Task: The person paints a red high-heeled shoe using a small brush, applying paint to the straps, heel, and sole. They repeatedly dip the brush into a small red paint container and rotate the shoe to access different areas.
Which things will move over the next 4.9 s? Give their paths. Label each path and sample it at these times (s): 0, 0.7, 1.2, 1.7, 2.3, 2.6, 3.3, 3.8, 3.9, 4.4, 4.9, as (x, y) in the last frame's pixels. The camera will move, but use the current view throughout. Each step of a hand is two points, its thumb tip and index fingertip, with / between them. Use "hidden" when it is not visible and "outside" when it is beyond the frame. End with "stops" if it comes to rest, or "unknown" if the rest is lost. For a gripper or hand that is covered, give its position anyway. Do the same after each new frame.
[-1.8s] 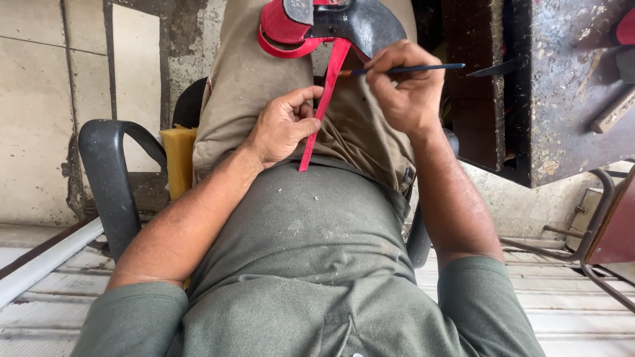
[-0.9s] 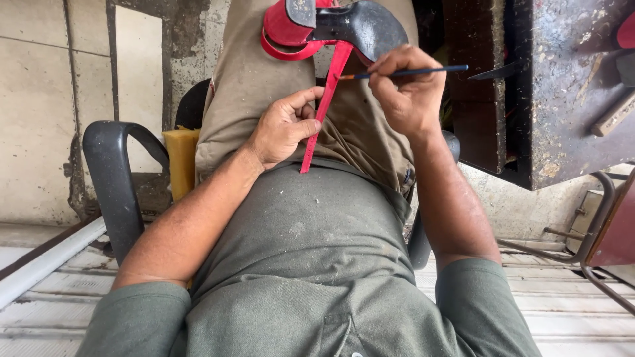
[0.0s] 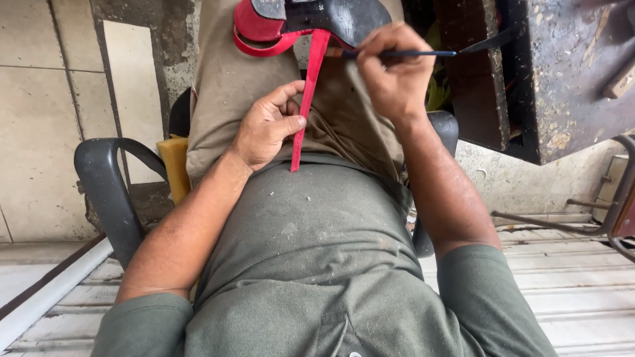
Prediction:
thin blue paintbrush: (393, 54) outside outside (386, 82) (380, 58) (372, 62) (388, 59) (379, 68) (374, 78) (361, 35) (363, 57)
left hand: (307, 121)/(310, 84) (305, 124)/(308, 104) (301, 128)/(307, 106) (309, 131)/(313, 103) (309, 131)/(314, 104) (309, 131)/(315, 105) (307, 133)/(312, 96) (309, 131)/(313, 103) (309, 130)/(312, 102) (302, 129)/(308, 98) (301, 127)/(308, 105)
right hand: (368, 48)/(372, 54) outside outside (359, 81)/(371, 82) (347, 64)/(356, 65) (344, 67)/(351, 67) (355, 67)/(366, 70) (348, 75)/(355, 80) (344, 78)/(352, 83) (334, 59)/(329, 58) (334, 74)/(332, 75)

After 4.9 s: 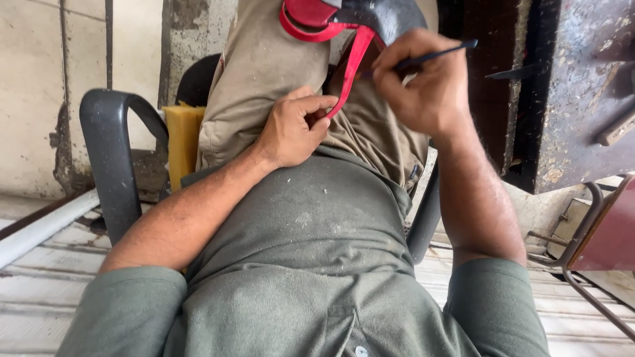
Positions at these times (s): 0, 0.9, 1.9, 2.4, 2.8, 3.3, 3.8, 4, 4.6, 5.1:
thin blue paintbrush: (415, 60) (436, 50) (409, 117) outside outside (396, 119) (407, 102) (403, 109) (398, 108) (400, 102)
red high-heeled shoe: (352, 16) (356, 10) (359, 9) (359, 2) (355, 11) (359, 30) (358, 30) (359, 30) (355, 23) (356, 23)
left hand: (324, 117)/(336, 98) (326, 122)/(338, 99) (327, 130)/(335, 94) (319, 130)/(326, 111) (316, 131)/(321, 132) (316, 135)/(321, 120) stops
right hand: (381, 71)/(380, 72) (403, 47)/(407, 54) (384, 112)/(395, 117) outside outside (360, 114)/(373, 120) (375, 99)/(379, 111) (370, 107)/(372, 115) (366, 99)/(369, 106) (366, 98)/(370, 106)

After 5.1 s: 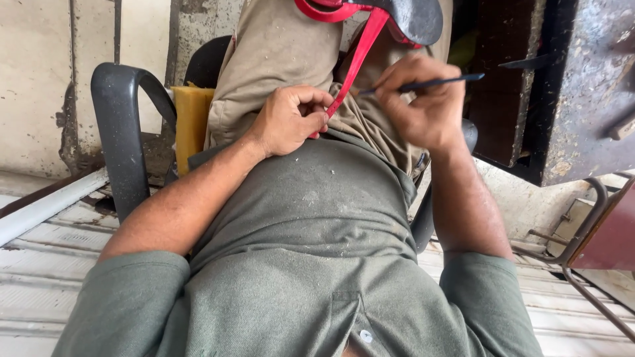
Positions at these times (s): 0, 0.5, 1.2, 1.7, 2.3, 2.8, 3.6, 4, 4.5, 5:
thin blue paintbrush: (417, 86) (430, 72) (426, 62) (406, 103) (442, 57) outside (548, 90) (414, 134) (409, 130) (427, 109)
red high-heeled shoe: (373, 7) (371, 1) (371, 0) (370, 5) (371, 4) outside (370, 14) (376, 20) (381, 23) (377, 28)
left hand: (327, 119)/(335, 110) (326, 117)/(330, 109) (328, 123)/(334, 114) (329, 123)/(335, 114) (329, 123)/(333, 114) (319, 127)/(324, 119) (318, 141)/(326, 128) (319, 141)/(326, 125) (322, 140)/(326, 133) (320, 136)/(324, 127)
right hand: (382, 82)/(386, 90) (406, 65)/(415, 71) (402, 53)/(408, 58) (372, 97)/(380, 102) (409, 56)/(417, 66) outside (515, 62)/(516, 87) (374, 121)/(391, 127) (377, 117)/(387, 126) (385, 109)/(395, 119)

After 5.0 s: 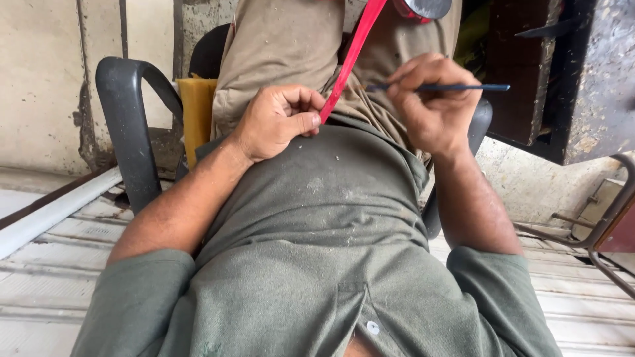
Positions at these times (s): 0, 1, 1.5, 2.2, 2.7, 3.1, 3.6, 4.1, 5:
thin blue paintbrush: (432, 87) (429, 116) (435, 105) (436, 58) (448, 37) (429, 57) (451, 57) outside outside
red high-heeled shoe: (377, 4) (379, 4) outside outside outside outside outside outside outside
left hand: (323, 122)/(327, 113) (322, 126)/(312, 106) (324, 127)/(304, 112) (313, 123)/(303, 103) (299, 117)/(297, 98) (296, 115)/(294, 97) (315, 114)/(314, 122) (341, 136)/(342, 145) (322, 120)/(302, 101)
right hand: (387, 90)/(399, 99) (371, 111)/(387, 117) (390, 89)/(395, 101) (408, 46)/(424, 52) (426, 26)/(437, 32) (406, 52)/(416, 56) (410, 52)/(427, 57) outside outside

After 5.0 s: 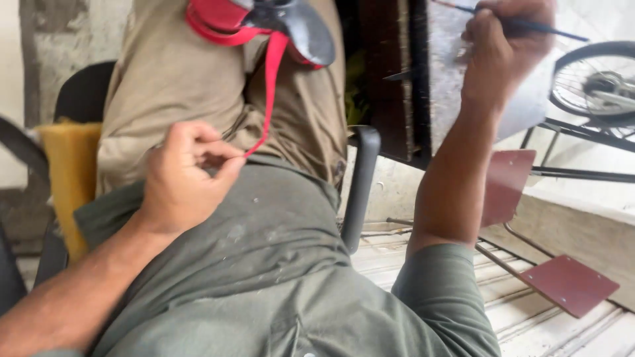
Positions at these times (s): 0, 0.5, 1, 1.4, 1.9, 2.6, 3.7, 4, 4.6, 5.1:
thin blue paintbrush: (511, 21) outside (440, 85) (328, 163) (331, 158) (322, 172) (337, 185) (333, 195) stops
red high-heeled shoe: (264, 20) (268, 16) (278, 42) (274, 55) (275, 57) (276, 54) (276, 56) (277, 53) (277, 42) (275, 45)
left hand: (239, 157)/(216, 140) (228, 155)/(205, 131) (237, 159)/(218, 137) (239, 163)/(213, 142) (238, 163)/(214, 141) (239, 152)/(225, 131) (264, 144)/(258, 148) (265, 141)/(259, 147) (264, 145)/(263, 142) (265, 146)/(266, 142)
right hand: (475, 21)/(495, 18) outside (429, 72)/(430, 74) (297, 158)/(312, 166) (298, 153)/(313, 158) (289, 162)/(304, 173) (307, 190)/(312, 192) (305, 185)/(316, 193) (300, 184)/(313, 195) (298, 179)/(312, 192)

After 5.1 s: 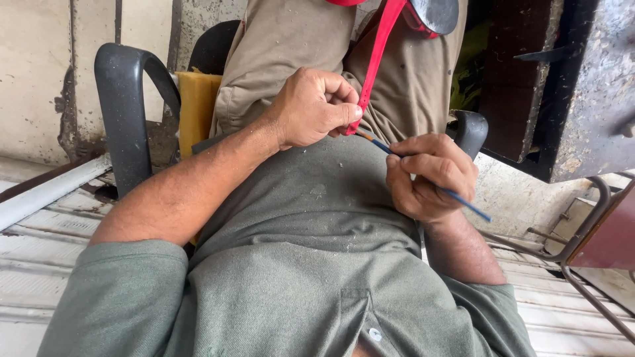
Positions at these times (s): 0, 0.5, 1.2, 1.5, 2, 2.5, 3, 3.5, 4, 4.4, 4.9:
thin blue paintbrush: (422, 176) (418, 182) (436, 150) (427, 147) (450, 111) (417, 136) (415, 134) (433, 111) (437, 97) (421, 120) (434, 90)
left hand: (359, 114)/(361, 110) (357, 114)/(357, 114) (354, 114)/(358, 110) (348, 130)/(358, 111) (335, 130)/(342, 111) (321, 126)/(312, 91) (324, 125)/(310, 90) (319, 120)/(326, 99) (321, 126)/(338, 100) (324, 126)/(342, 92) (325, 130)/(341, 117)
right hand: (389, 152)/(401, 168) (381, 161)/(393, 177) (397, 134)/(414, 145) (389, 136)/(406, 144) (407, 97)/(423, 108) (376, 118)/(390, 129) (376, 118)/(388, 129) (395, 96)/(410, 108) (398, 91)/(411, 100) (386, 108)/(402, 114) (394, 75)/(402, 86)

